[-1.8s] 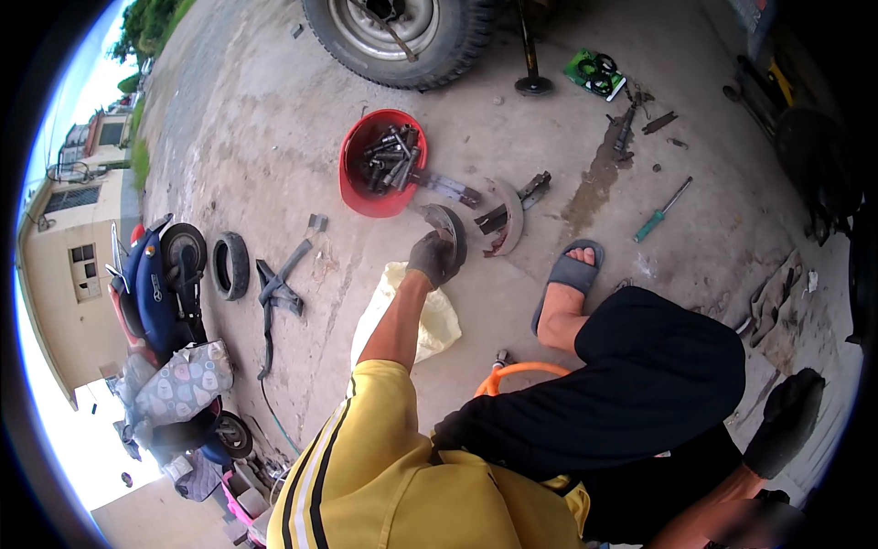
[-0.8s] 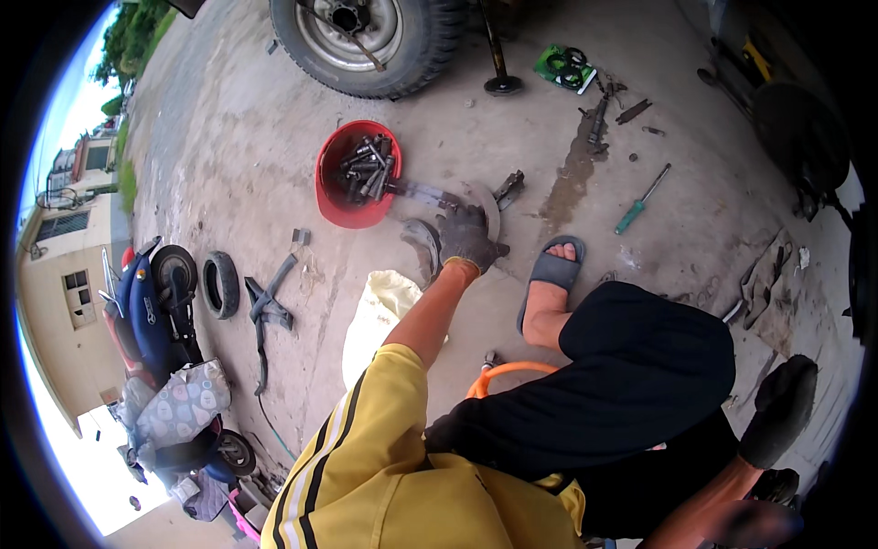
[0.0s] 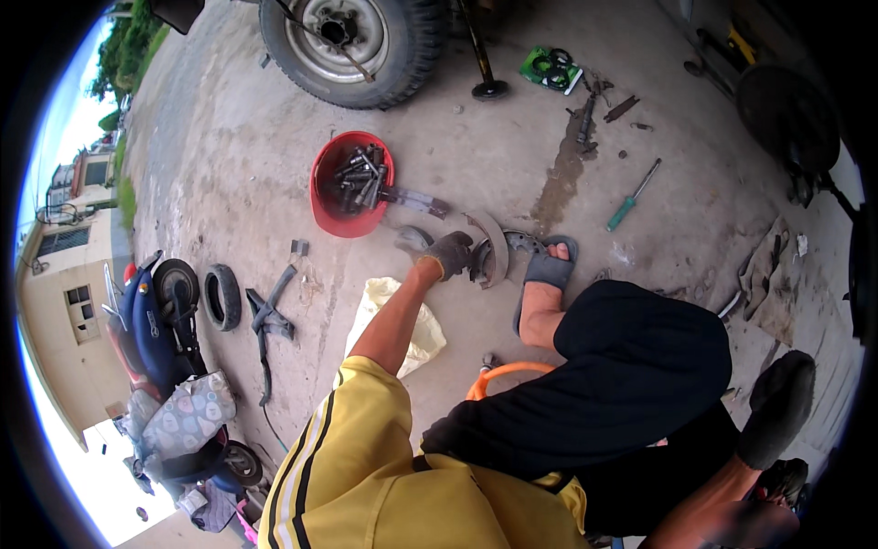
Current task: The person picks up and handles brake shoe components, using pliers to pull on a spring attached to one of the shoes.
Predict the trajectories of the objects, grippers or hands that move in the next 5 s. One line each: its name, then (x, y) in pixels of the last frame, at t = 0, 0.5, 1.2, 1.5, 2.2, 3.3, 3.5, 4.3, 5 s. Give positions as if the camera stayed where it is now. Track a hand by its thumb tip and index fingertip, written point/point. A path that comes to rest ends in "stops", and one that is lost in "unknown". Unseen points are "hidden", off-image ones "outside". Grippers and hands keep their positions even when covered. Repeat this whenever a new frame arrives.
worn dark brake shoe: (519, 243) (519, 223) (548, 171) (547, 168) (547, 168) (547, 168) (547, 168) (547, 168) hidden
new purplish brake shoe: (494, 247) (505, 247) (455, 160) (503, 200) (516, 220) (738, 259) (746, 265) (790, 321) (813, 414)
new purplish brake shoe: (416, 202) (416, 202) (416, 202) (416, 202) (416, 202) (416, 202) (415, 203) (456, 215) (837, 287)
left hand: (468, 258)/(469, 255) (498, 263)/(497, 270) (524, 244)/(540, 222) (484, 224)/(483, 227) (495, 216)/(489, 209) (452, 223)/(443, 216) (427, 219)/(416, 209) (453, 178)/(451, 167) unknown
right hand: (808, 365)/(789, 358) (804, 349)/(782, 344) (751, 275)/(746, 257) (760, 289)/(754, 269) (750, 295)/(755, 272) (723, 295)/(737, 273) (751, 300)/(747, 277) (821, 336)/(806, 304) unknown

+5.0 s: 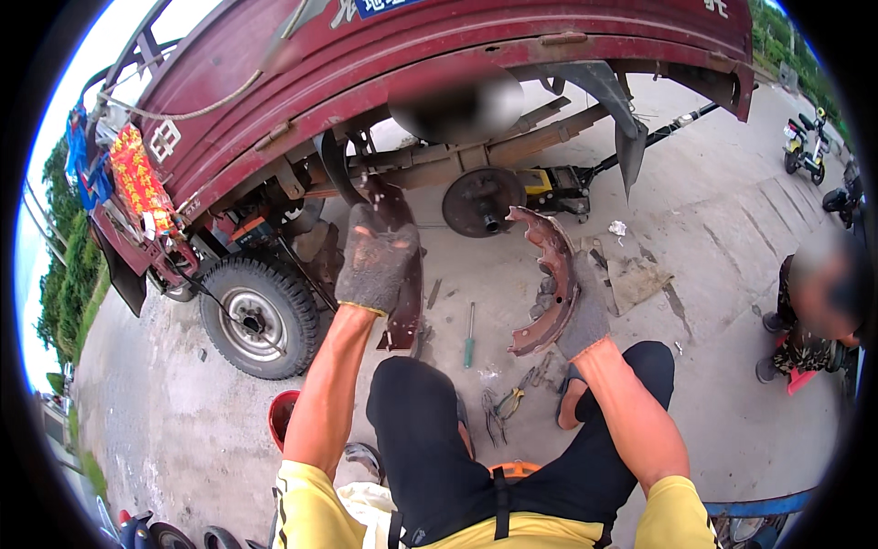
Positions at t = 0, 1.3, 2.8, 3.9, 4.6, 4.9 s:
new purplish brake shoe: (558, 279) (520, 284) (522, 304) (522, 295) stops
new purplish brake shoe: (405, 268) (418, 279) (425, 319) (413, 301) stops
left hand: (410, 240)/(385, 216) (426, 271)/(407, 238) (444, 300)/(445, 286) (431, 283)/(424, 269) stops
right hand: (534, 297)/(536, 245) (515, 269)/(503, 262) (517, 263)/(498, 278) (505, 295)/(501, 281) (496, 340)/(501, 284) (493, 327)/(499, 281)

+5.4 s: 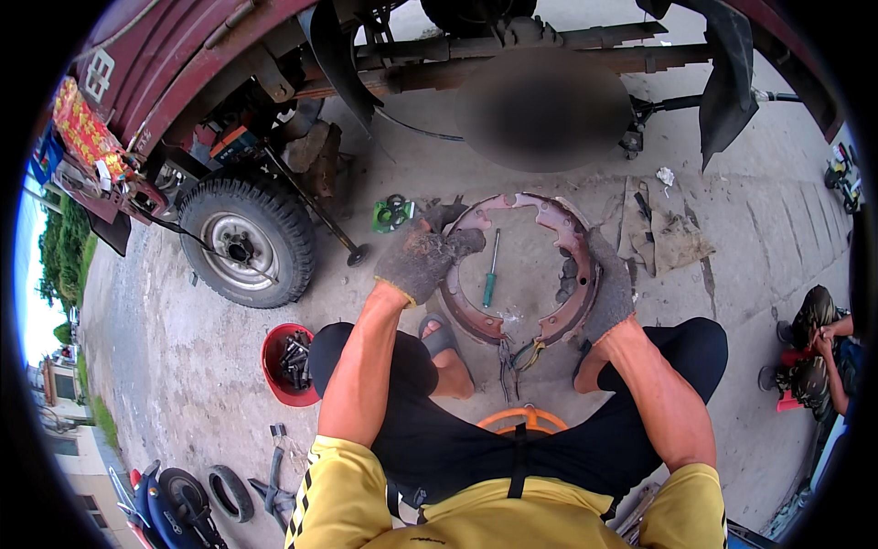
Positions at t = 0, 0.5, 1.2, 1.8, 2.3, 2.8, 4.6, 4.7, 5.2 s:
new purplish brake shoe: (582, 265) (582, 265) (583, 268) (582, 267) (583, 267) (616, 266) (550, 292) stops
new purplish brake shoe: (449, 269) (450, 269) (451, 284) (452, 275) (461, 274) (497, 324) (480, 284) (480, 284) (479, 295)
left hand: (476, 242)/(465, 213) (477, 248)/(466, 216) (476, 248)/(465, 212) (476, 245)/(462, 215) (490, 244)/(478, 223) (515, 299)/(502, 289) (470, 225)/(463, 224) (450, 228)/(440, 226) (464, 312)/(461, 305)
right hand: (564, 269)/(555, 243) (550, 305)/(556, 246) (593, 243)/(572, 234) (587, 243)/(565, 235) (578, 245)/(567, 248) (614, 266)/(611, 260) (553, 296)/(560, 289) stops

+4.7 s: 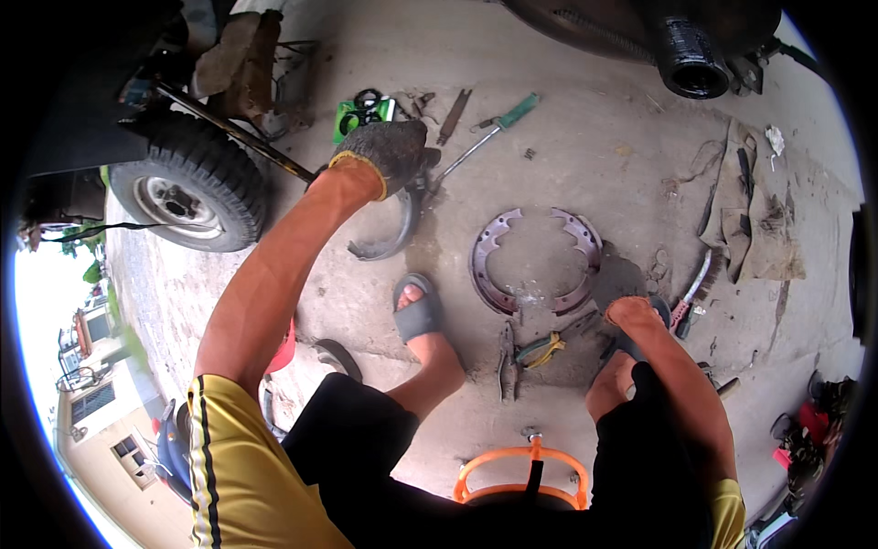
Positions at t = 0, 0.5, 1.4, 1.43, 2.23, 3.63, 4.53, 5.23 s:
left hand: (431, 162)/(416, 154) (458, 281)/(457, 264) (487, 270)/(465, 265) (488, 270)/(466, 266) (487, 271)/(467, 265) (496, 262)/(473, 261) (501, 271)/(486, 270) (505, 283)/(489, 278)
right hand: (595, 269)/(609, 248) (595, 285)/(613, 260) (596, 278)/(610, 263) (595, 279)/(610, 263) (595, 279)/(611, 260) (586, 278)/(596, 260) (581, 277)/(594, 260) (585, 299)/(603, 277)

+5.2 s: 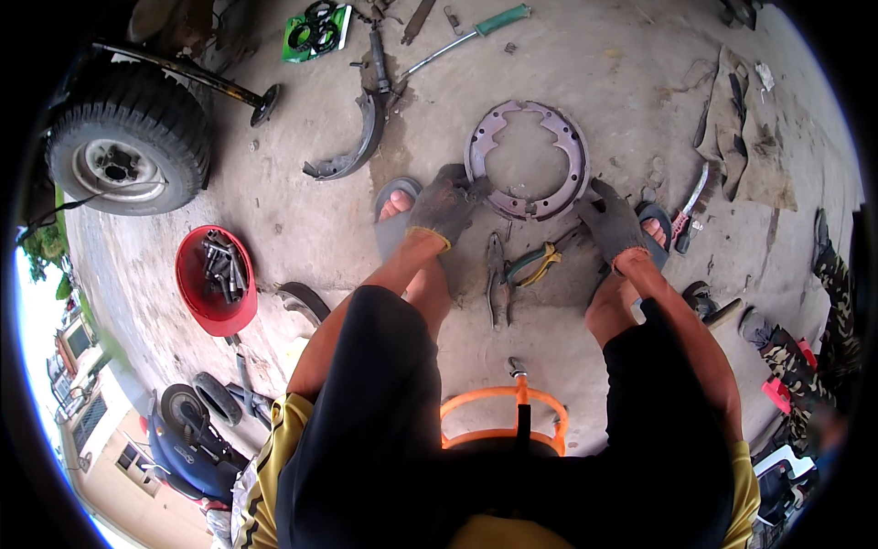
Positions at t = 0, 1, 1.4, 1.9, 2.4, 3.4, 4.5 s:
worn brake shoe with lever: (305, 299) (288, 305) (288, 287) (411, 179) (542, 206) (569, 197) (589, 222)
left hand: (490, 187)/(469, 185) (317, 283)/(291, 290) (311, 293)/(303, 302) (313, 212)/(378, 209) (449, 205)/(485, 219) (531, 270)/(557, 225) (501, 141)/(544, 173)
right hand: (580, 205)/(596, 183) (594, 237)/(594, 211) (600, 238)/(597, 217) (583, 206)/(574, 181) (604, 183)/(563, 185) (577, 221)/(557, 196) (582, 242)/(591, 207)

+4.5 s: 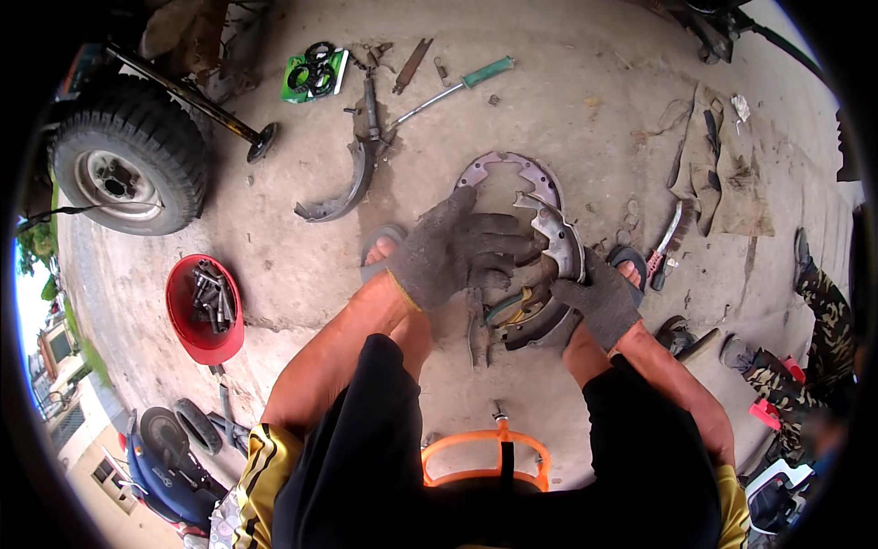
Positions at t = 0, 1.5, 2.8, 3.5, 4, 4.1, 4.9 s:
worn brake shoe with lever: (562, 268) (568, 286) (558, 325) (447, 276) (439, 277) stops
yellow-handled pliers: (514, 306) (514, 306) (514, 306) (514, 306) (526, 303) (527, 302) (540, 332)
left hand: (480, 194)/(520, 223) (523, 330)/(532, 320) (489, 255)/(510, 245) (411, 198)/(426, 190) (414, 213)/(420, 198) (419, 217)/(425, 207) (419, 236)/(428, 211)
right hand: (556, 286)/(566, 252) (578, 268)/(549, 270) (586, 328)/(538, 345) (546, 307)/(550, 279) (523, 314)/(530, 288) (523, 312)/(532, 290) (557, 311)/(556, 303)

